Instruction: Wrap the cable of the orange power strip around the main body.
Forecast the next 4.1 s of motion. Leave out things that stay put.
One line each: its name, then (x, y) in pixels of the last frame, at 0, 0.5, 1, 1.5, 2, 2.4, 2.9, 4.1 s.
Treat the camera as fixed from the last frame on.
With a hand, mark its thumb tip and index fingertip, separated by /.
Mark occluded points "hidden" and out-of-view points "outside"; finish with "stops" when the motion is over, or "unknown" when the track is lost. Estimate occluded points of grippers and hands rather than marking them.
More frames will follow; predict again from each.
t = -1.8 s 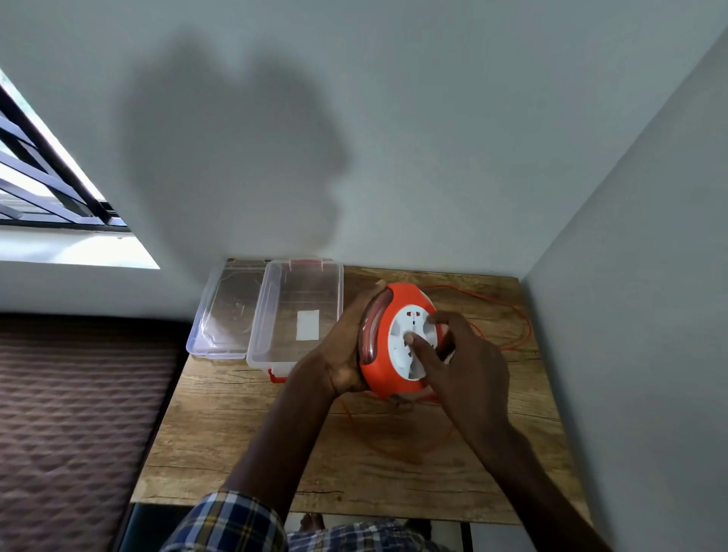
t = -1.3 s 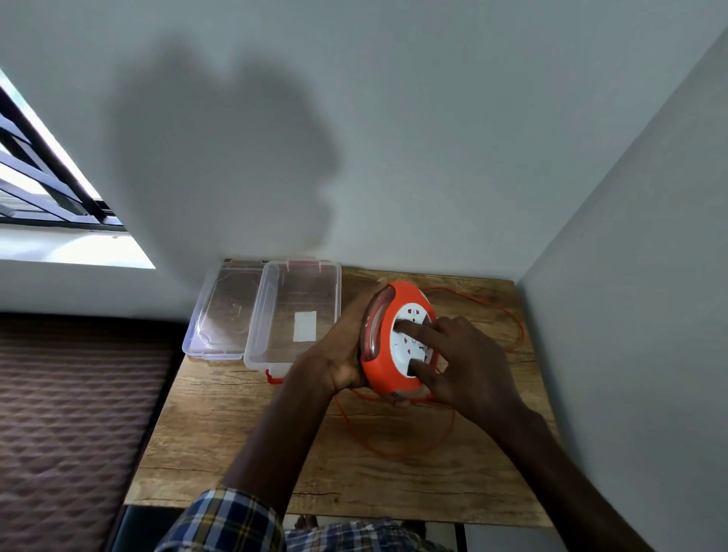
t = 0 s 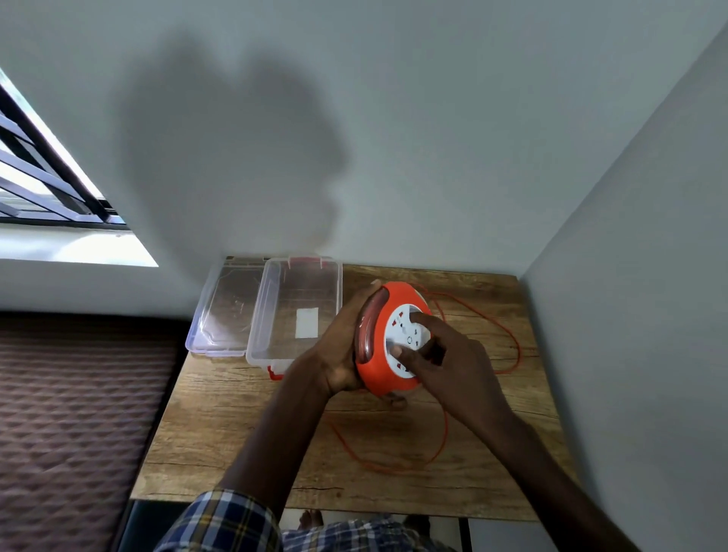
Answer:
left hand: (379, 288)/(412, 314) (368, 283)/(402, 306) (393, 288)/(426, 317) (386, 284)/(415, 311) (398, 285)/(418, 312) (412, 293)/(416, 317) (384, 289)/(417, 317) (388, 284)/(424, 310)
right hand: (395, 346)/(412, 311) (409, 364)/(391, 333) (401, 354)/(420, 315) (414, 353)/(414, 316) (411, 360)/(422, 316) (418, 338)/(422, 323) (417, 358)/(412, 328) (409, 355)/(418, 310)

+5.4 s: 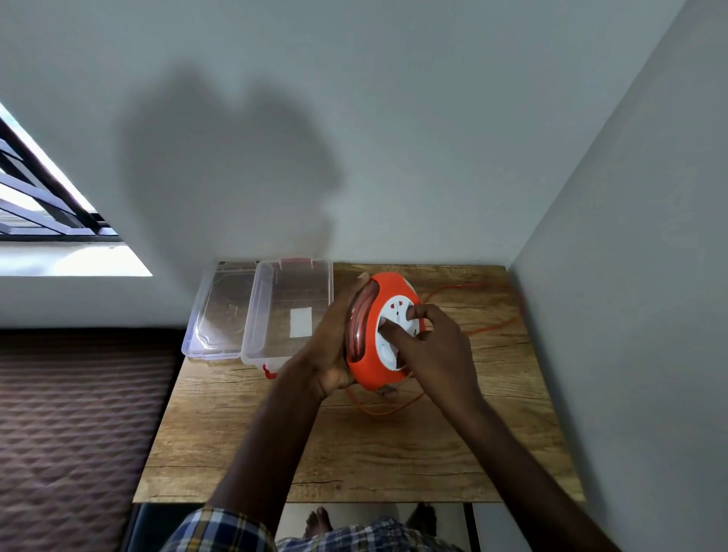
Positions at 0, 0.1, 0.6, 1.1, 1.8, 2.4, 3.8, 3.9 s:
orange round power strip reel: (384, 331) (383, 328) (383, 327) (383, 326) (384, 327) (379, 326) (369, 322) (369, 321)
left hand: (362, 282)/(399, 302) (359, 281)/(398, 300) (359, 275)/(401, 296) (364, 275)/(404, 297) (356, 276)/(394, 297) (346, 277)/(388, 296) (335, 272)/(382, 292) (337, 269)/(384, 290)
right hand: (383, 318)/(403, 309) (385, 318)/(403, 306) (401, 347)/(384, 311) (384, 326)/(404, 300) (400, 350)/(388, 309) (400, 343)/(382, 314) (381, 345)/(362, 298) (378, 343)/(360, 293)

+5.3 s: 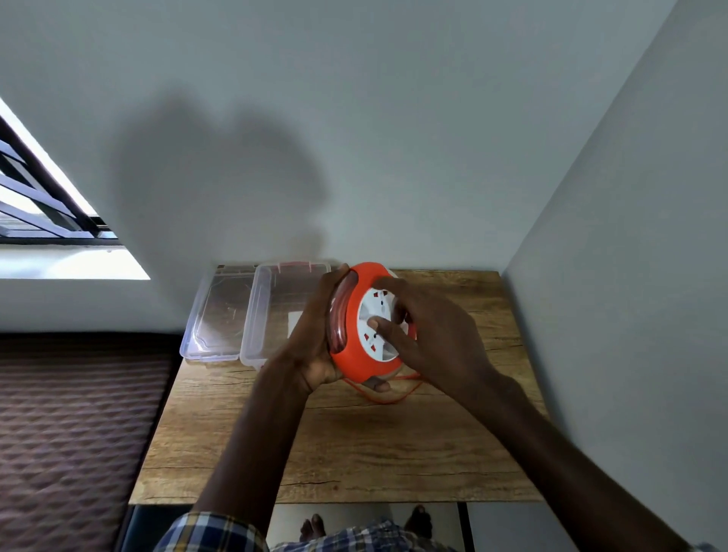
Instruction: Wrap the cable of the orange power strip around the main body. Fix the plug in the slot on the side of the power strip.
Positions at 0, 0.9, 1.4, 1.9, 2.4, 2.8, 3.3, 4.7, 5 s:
orange round power strip reel: (370, 323) (368, 329) (365, 330) (369, 330) (369, 327) (368, 324) (366, 319) (311, 350) (309, 349)
left hand: (339, 273)/(386, 293) (338, 283)/(375, 302) (336, 280)/(375, 302) (347, 281)/(381, 304) (339, 280)/(378, 302) (343, 278)/(381, 301) (343, 272)/(393, 300) (288, 310)/(334, 319) (280, 309)/(332, 319)
right hand: (372, 316)/(381, 280) (372, 313)/(389, 309) (375, 353)/(368, 311) (375, 316)/(388, 315) (373, 346)/(373, 299) (375, 306)/(390, 308) (377, 344)/(366, 294) (407, 375)/(406, 353) (392, 376)/(394, 364)

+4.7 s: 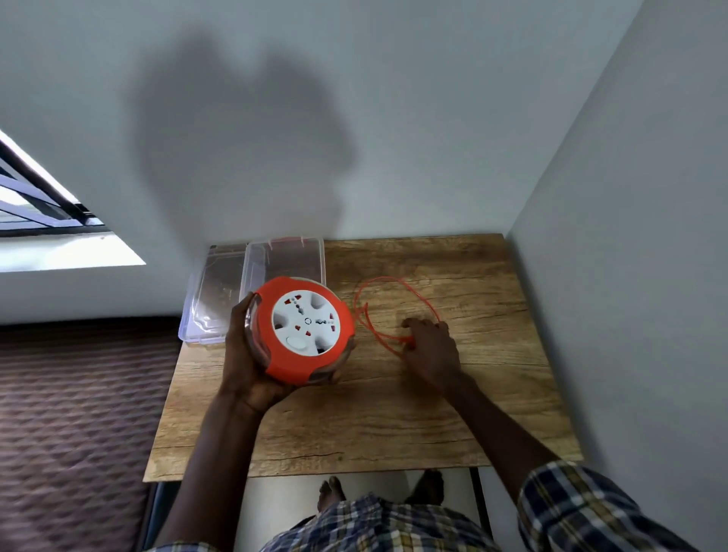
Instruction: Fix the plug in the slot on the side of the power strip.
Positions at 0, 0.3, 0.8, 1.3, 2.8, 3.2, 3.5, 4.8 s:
orange round power strip reel: (300, 330) (298, 329) (312, 310) (313, 310) (338, 314) (351, 287) (362, 277) (350, 289)
left hand: (271, 291)/(323, 297) (263, 290)/(320, 297) (277, 273)/(329, 278) (277, 276)/(329, 281) (300, 269)/(353, 284) (321, 235)/(367, 260) (340, 224)/(384, 255) (315, 242)/(367, 261)
right hand: (406, 347)/(405, 325) (391, 348)/(393, 336) (377, 363)/(378, 347) (393, 364)/(393, 355) (356, 330)/(339, 289) (364, 308)/(353, 266) (367, 264)/(381, 257) (361, 302)/(353, 265)

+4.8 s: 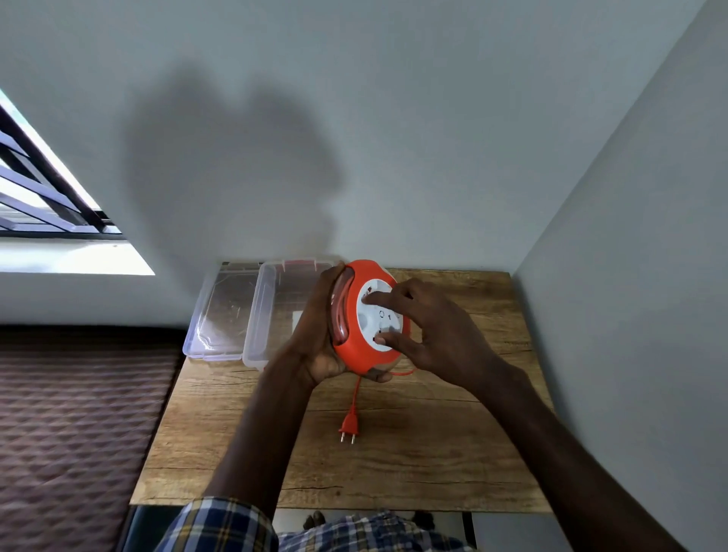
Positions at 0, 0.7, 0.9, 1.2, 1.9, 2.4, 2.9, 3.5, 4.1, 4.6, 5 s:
orange round power strip reel: (369, 318) (372, 332) (376, 339) (376, 323) (379, 323) (375, 325) (367, 322) (354, 327) (368, 329) (366, 329) (361, 325)
left hand: (337, 269)/(387, 292) (346, 280)/(392, 300) (357, 286)/(397, 308) (359, 274)/(397, 295) (349, 272)/(394, 293) (354, 276)/(395, 296) (334, 273)/(388, 292) (329, 274)/(379, 295) (341, 279)/(383, 298) (341, 279)/(390, 303) (325, 278)/(379, 297)
right hand: (379, 332)/(373, 294) (398, 346)/(371, 322) (398, 358)/(372, 330) (374, 329)/(391, 299) (383, 345)/(379, 293) (371, 335)/(390, 297) (409, 288)/(410, 300) (370, 349)/(348, 305) (375, 328)/(387, 298) (362, 339)/(376, 294) (405, 308)/(402, 301)

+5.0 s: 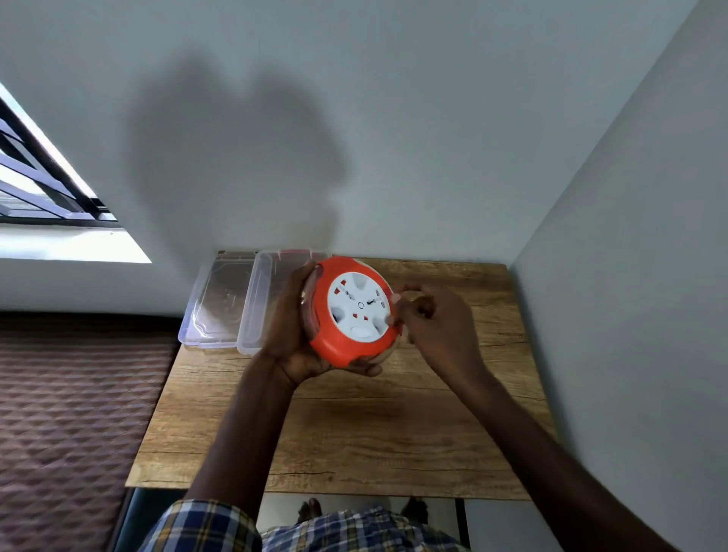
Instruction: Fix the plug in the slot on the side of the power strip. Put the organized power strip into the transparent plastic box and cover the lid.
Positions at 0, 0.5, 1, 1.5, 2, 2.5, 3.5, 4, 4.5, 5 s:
orange round power strip reel: (351, 312) (351, 328) (374, 348) (322, 339) (286, 298) (289, 318) stops
transparent plastic box lid: (217, 299) (217, 299) (217, 299) (217, 299) (217, 299) (217, 299) (217, 299) (187, 274) (278, 268) (298, 306)
left hand: (317, 266)/(372, 286) (315, 295)/(370, 304) (332, 310)/(350, 323) (283, 329)/(289, 327) (242, 301)/(248, 305) (253, 310)/(260, 298) (204, 309)/(181, 309) (176, 298)/(160, 300) (263, 339)/(260, 283) (257, 333)/(252, 338)
right hand: (397, 297)/(394, 289) (412, 322)/(429, 318) (398, 341)/(412, 318) (347, 297)/(339, 298) (299, 270)/(298, 261) (290, 286)/(295, 273) (234, 280)/(228, 277) (183, 277)/(194, 282) (320, 232)/(332, 224) (321, 264)/(323, 249)

